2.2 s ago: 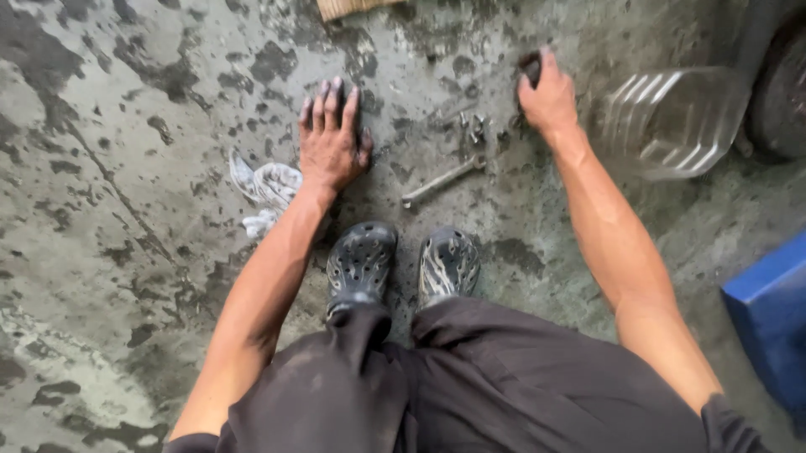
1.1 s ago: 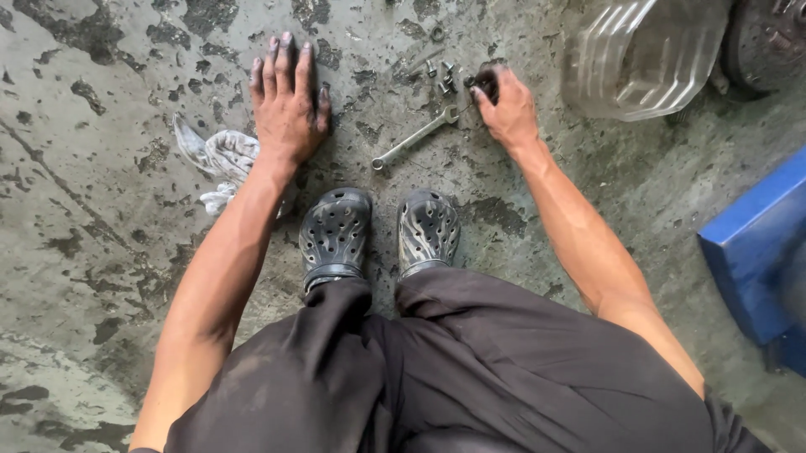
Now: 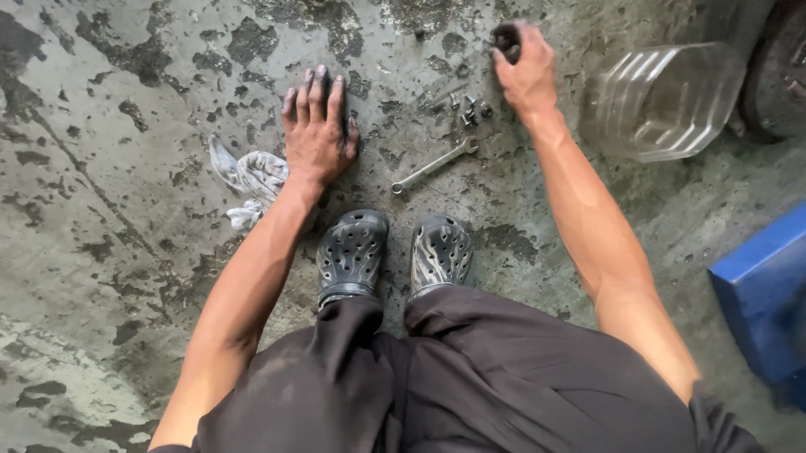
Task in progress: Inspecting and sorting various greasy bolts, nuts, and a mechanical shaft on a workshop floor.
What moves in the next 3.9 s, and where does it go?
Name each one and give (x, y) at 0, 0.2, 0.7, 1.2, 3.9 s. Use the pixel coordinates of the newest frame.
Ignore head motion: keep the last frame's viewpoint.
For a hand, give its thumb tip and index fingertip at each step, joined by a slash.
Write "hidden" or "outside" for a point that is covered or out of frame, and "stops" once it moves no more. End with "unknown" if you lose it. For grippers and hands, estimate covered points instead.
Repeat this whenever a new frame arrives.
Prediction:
small dark nut: (500, 45) (495, 39) (495, 66) stops
greasy dark bolt: (469, 117) (469, 117) (469, 117) (469, 117) (440, 63)
right hand: (494, 48)/(503, 29) (494, 49)/(502, 19) (498, 89)/(511, 57) (464, 129)/(480, 106) (461, 40)/(470, 15)

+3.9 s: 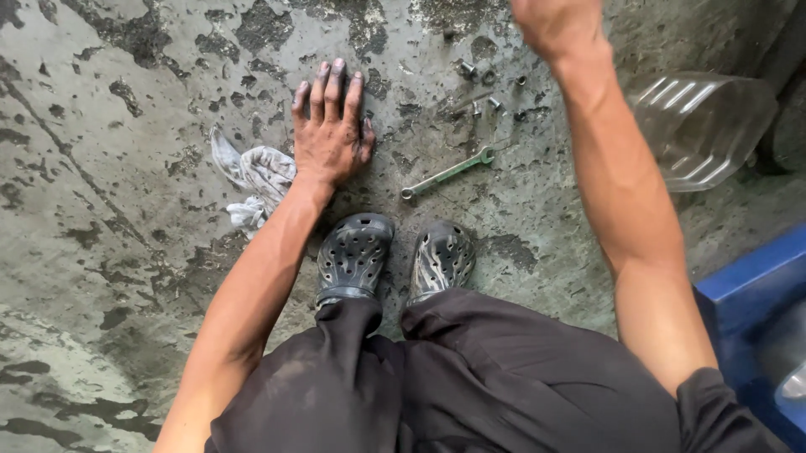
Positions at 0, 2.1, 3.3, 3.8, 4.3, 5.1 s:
right hand: (489, 48)/(501, 22) (495, 55)/(520, 45) unknown

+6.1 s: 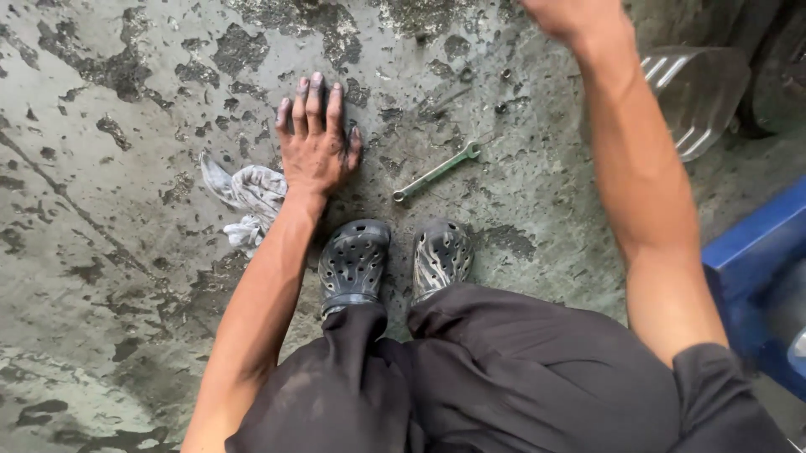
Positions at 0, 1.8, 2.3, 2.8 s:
left hand: (353, 129)/(334, 83) (349, 123)/(329, 72) (347, 108)/(327, 53) (348, 116)/(326, 64)

